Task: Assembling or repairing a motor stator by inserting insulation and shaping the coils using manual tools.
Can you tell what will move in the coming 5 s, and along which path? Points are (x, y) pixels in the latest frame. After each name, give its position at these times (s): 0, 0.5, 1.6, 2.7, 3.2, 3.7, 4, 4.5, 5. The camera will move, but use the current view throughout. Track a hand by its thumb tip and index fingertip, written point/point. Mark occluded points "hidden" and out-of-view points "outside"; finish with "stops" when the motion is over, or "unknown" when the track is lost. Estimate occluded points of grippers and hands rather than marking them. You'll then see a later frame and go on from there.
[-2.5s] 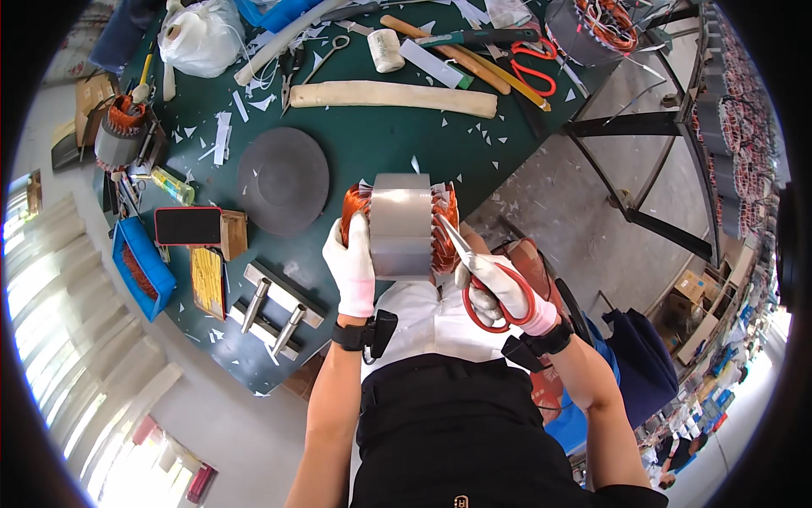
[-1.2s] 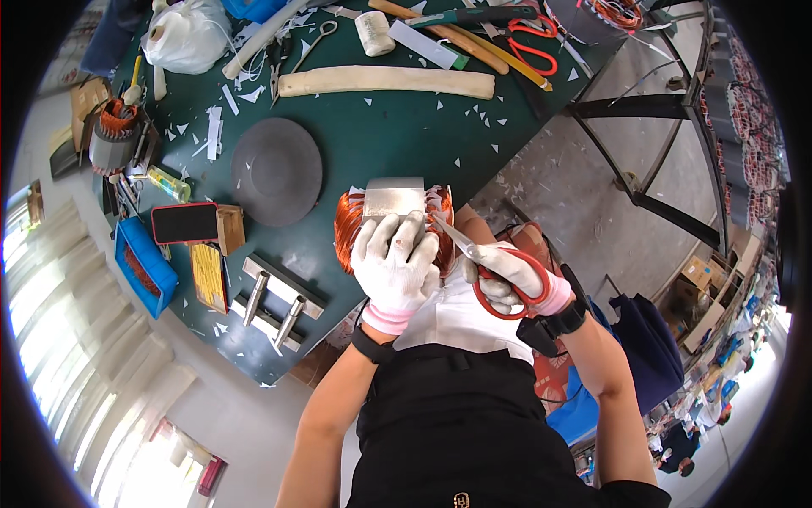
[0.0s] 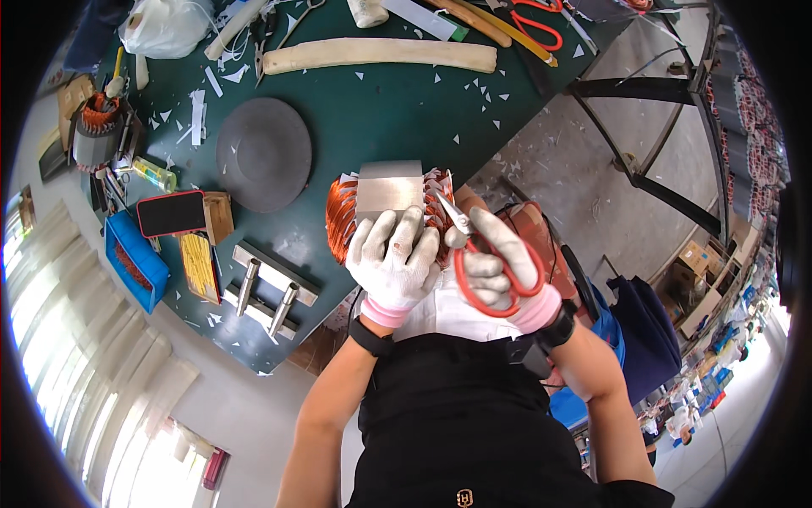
motor stator with copper coils: (388, 213) (391, 200) (327, 183) (282, 181) (289, 172) (272, 155) (283, 153) (280, 156) (281, 161)
red-handled scissors: (483, 250) (450, 97) (381, 124) stops
long flat wooden stick: (381, 52) (381, 52) (381, 52) (332, 54) hidden (272, 88) hidden (288, 83) (214, 57)
left hand: (423, 245)/(432, 233) (382, 209)/(392, 171) (331, 171)/(316, 186) (327, 139)/(313, 164) (334, 131)/(318, 152) (333, 135)/(313, 154) (329, 118)/(312, 143) (333, 129)/(316, 148) (334, 137)/(311, 154)
right hand: (483, 213)/(456, 239) (470, 103)/(473, 79) (385, 195)/(391, 199) (426, 75)/(404, 40) (284, 34)/outside (348, 91)/(334, 59) (282, 41)/(287, 16) (362, 84)/(354, 48) (306, 22)/outside

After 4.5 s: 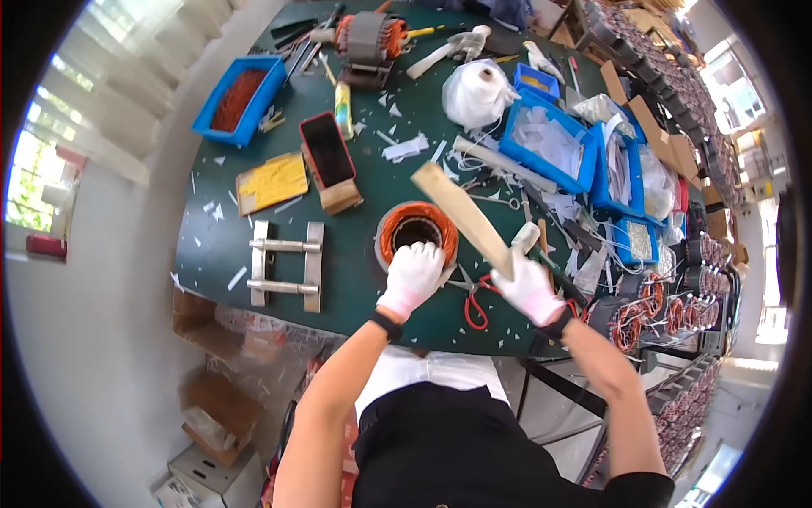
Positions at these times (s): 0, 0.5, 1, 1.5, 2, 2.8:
motor stator with copper coils: (417, 237) (417, 241) (416, 250) (418, 250) (407, 264) (393, 268)
long flat wooden stick: (469, 224) (486, 179) (608, 185) (472, 216) (449, 242) (488, 236)
left hand: (452, 265)/(437, 261) (450, 269)/(434, 260) (458, 268)/(439, 265) (451, 276)/(433, 271) (412, 270)/(408, 272) (399, 279)/(399, 283)
right hand: (496, 272)/(510, 256) (530, 241)/(547, 218) (539, 245)/(555, 223) (491, 277)/(508, 258) (481, 287)/(495, 270) (486, 299)/(486, 292)

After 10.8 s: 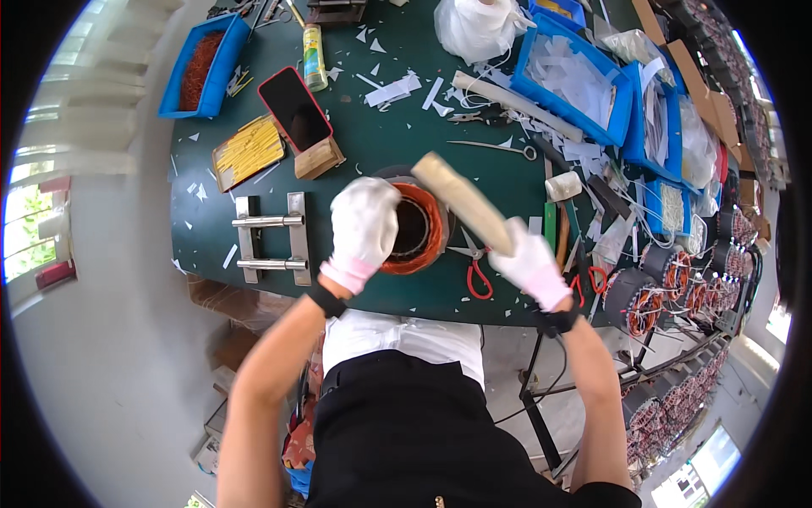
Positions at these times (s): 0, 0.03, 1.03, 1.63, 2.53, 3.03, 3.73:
long flat wooden stick: (472, 210) (486, 199) (502, 213) (500, 207) (521, 172) (498, 164) (498, 164)
white-headed mallet with green handle: (571, 210) (571, 210) (571, 210) (571, 210) (571, 210) (569, 201) (529, 255)
left hand: (392, 218)/(393, 203) (382, 208)/(382, 189) (372, 191)/(374, 172) (370, 181)/(378, 170) (371, 205)/(369, 183) (389, 251)/(386, 236) (434, 259)/(416, 239)
right hand: (499, 245)/(510, 232) (508, 240)/(520, 226) (479, 258)/(488, 242) (486, 252)/(497, 236) (523, 224)/(535, 208) (558, 205)/(578, 182) (496, 271)/(526, 211)

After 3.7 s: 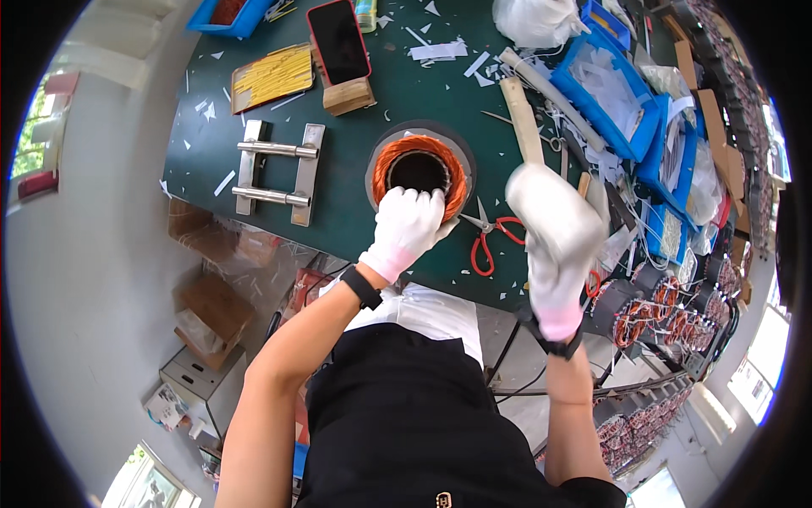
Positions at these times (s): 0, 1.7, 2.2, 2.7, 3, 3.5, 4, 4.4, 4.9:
motor stator with copper coils: (417, 175) (425, 163) (430, 163) (430, 164) (431, 167) (426, 172) (430, 176) (430, 181) (423, 186)
white-headed mallet with green handle: (556, 229) (512, 190) (546, 203) (523, 166) (499, 189) (528, 187) (530, 183) (527, 205) (492, 225)
left hand: (447, 222)/(435, 198) (427, 217)/(432, 190) (451, 199)/(441, 180) (442, 214)/(443, 189) (462, 211)/(454, 186) (445, 214)/(443, 190) (441, 229)/(433, 207) (448, 224)/(444, 203) (456, 221)/(445, 202)
right hand: (528, 233)/(566, 181) (512, 199)/(511, 199) (524, 199)/(511, 206) (526, 173)/(524, 168) (502, 199)/(513, 197) (523, 190)/(509, 190) (530, 197)/(533, 192) (518, 208)/(510, 204) (497, 233)/(505, 226)

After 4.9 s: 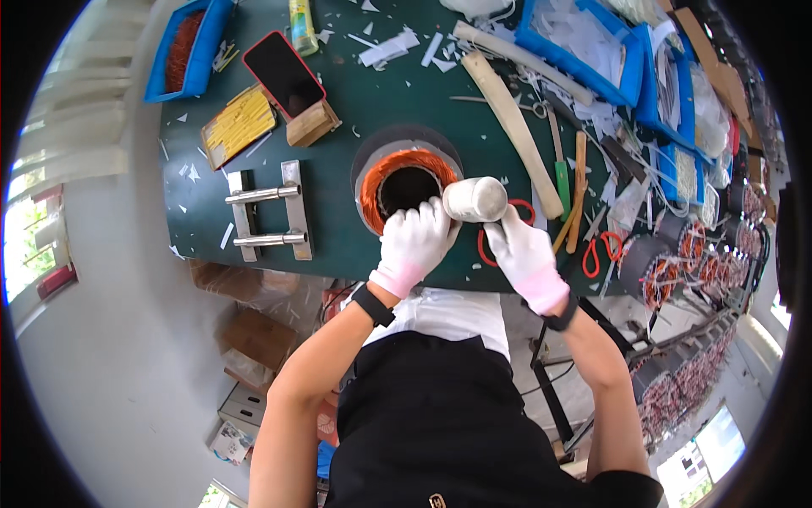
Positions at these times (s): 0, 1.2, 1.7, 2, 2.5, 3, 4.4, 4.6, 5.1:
motor stator with copper coils: (409, 189) (397, 180) (395, 175) (407, 172) (403, 171) (417, 168) (416, 185) (416, 188) (392, 205)
red-handled scissors: (497, 226) (497, 226) (497, 226) (497, 226) (497, 226) (497, 226) (497, 226) (497, 226) (516, 223)
white-headed mallet with green handle: (487, 213) (524, 166) (448, 122) (428, 203) (457, 78) (449, 182) (595, 173) stops
left hand: (452, 216)/(434, 201) (337, 220)/(318, 195) (334, 193)/(329, 168) (334, 188)/(332, 167) (340, 190)/(338, 172) (347, 174)/(353, 155) (385, 167)/(389, 128) (381, 177)/(403, 133) (361, 197)/(370, 151)
right hand: (493, 223)/(500, 213) (524, 183)/(531, 170) (482, 143)/(498, 139) (453, 206)/(457, 199) (482, 125)/(476, 130) (473, 183)/(476, 179) (465, 151)/(456, 141) (457, 152)/(447, 145) (474, 232)/(489, 203)

